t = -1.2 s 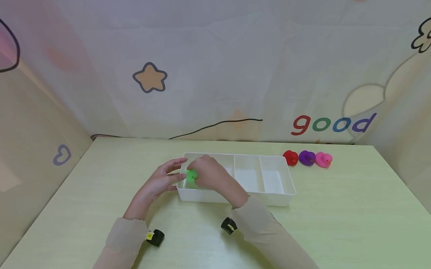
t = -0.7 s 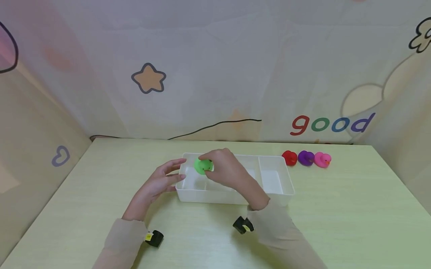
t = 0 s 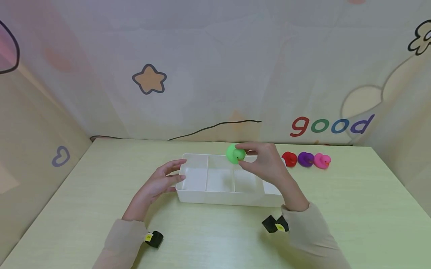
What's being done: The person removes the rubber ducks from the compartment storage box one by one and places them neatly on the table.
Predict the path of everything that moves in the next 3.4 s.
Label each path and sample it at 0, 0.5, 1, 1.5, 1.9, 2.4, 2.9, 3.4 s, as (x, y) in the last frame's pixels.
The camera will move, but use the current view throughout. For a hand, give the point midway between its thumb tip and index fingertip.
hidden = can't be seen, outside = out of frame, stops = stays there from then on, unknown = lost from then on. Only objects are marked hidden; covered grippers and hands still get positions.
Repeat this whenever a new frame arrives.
green rubber duck: (236, 154) (258, 155) (284, 155) (309, 154) (324, 155) (338, 157) (343, 159) (340, 163)
right hand: (239, 154) (260, 154) (284, 152) (307, 150) (320, 150) (334, 152) (337, 154) (336, 157)

